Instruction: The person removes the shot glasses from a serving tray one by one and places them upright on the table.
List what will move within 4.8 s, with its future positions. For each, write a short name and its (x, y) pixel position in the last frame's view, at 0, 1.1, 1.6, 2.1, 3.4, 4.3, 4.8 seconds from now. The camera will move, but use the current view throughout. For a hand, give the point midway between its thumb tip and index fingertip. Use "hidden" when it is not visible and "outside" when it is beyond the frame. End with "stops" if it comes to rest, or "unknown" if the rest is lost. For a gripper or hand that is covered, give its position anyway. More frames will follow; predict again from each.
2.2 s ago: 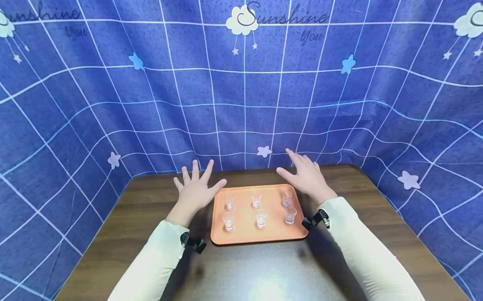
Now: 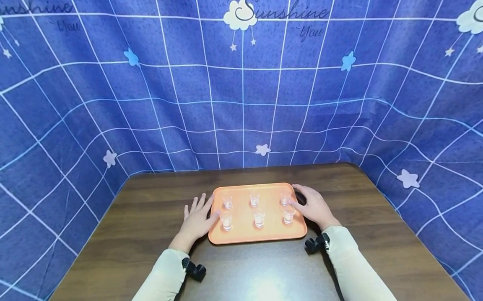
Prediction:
clear shot glass: (285, 198) (285, 198) (286, 197) (285, 196) (290, 195) (309, 194) (319, 194)
right hand: (285, 193) (280, 194) (279, 196) (278, 195) (282, 194) (302, 192) (313, 192)

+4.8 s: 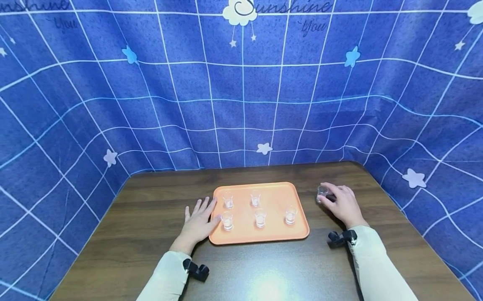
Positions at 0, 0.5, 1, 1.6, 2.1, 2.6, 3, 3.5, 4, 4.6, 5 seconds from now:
clear shot glass: (321, 194) (335, 192) (343, 192) stops
right hand: (315, 191) (329, 190) (336, 189) (338, 188) (338, 188) (337, 185) (329, 184) (318, 185) (306, 190) (298, 196) (294, 202)

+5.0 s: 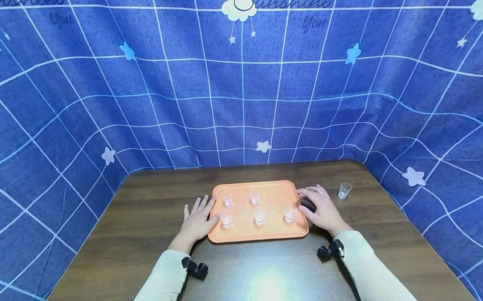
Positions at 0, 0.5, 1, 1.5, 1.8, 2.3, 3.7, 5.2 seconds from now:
clear shot glass: (290, 214) (290, 214) (290, 214) (290, 213) (290, 213) (291, 212) (301, 201) (315, 193)
right hand: (293, 200) (288, 205) (285, 209) (283, 211) (282, 211) (283, 211) (295, 199) (308, 190)

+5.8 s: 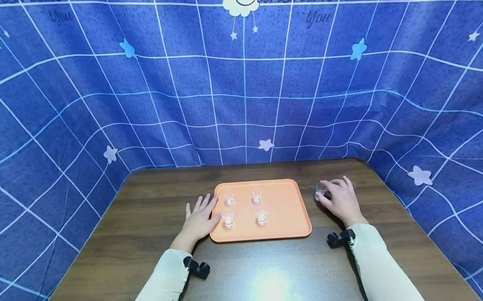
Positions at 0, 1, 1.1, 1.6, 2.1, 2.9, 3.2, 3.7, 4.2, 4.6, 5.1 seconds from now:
clear shot glass: (257, 197) (257, 197) (257, 197) (257, 197) (257, 197) (257, 197) (258, 196) (258, 195) (259, 195) (266, 194) (284, 195)
right hand: (314, 189) (315, 185) (314, 183) (291, 180) (271, 182) (252, 189) (251, 190) (251, 192) (252, 191) (259, 191) (275, 193)

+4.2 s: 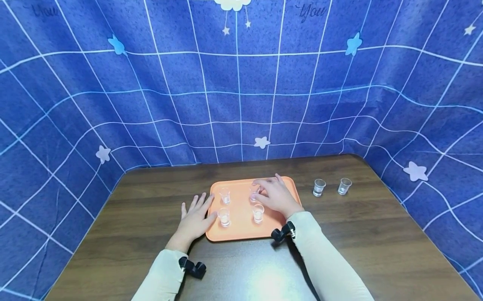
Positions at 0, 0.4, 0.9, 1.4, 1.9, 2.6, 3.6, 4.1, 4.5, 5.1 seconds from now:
clear shot glass: (254, 194) (262, 193) (279, 193) (298, 197) (319, 201) (344, 203) (353, 202) stops
right hand: (247, 190) (255, 190) (271, 191) (289, 194) (312, 198) (338, 199) (348, 199) (350, 194) (337, 184) (302, 176)

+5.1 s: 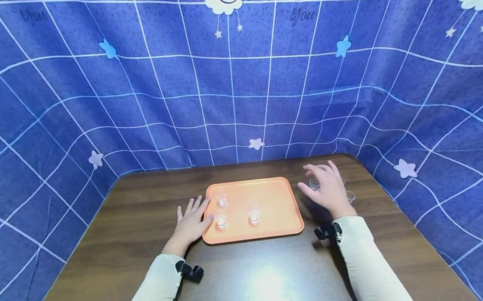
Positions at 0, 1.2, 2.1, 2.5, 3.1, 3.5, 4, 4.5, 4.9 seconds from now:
clear shot glass: (254, 216) (254, 216) (255, 216) (255, 215) (257, 213) (270, 208) (289, 201) (305, 197) (314, 197)
right hand: (297, 176) (253, 202) (248, 212) (248, 214) (250, 213) (263, 207) (281, 200) (299, 196) (308, 195)

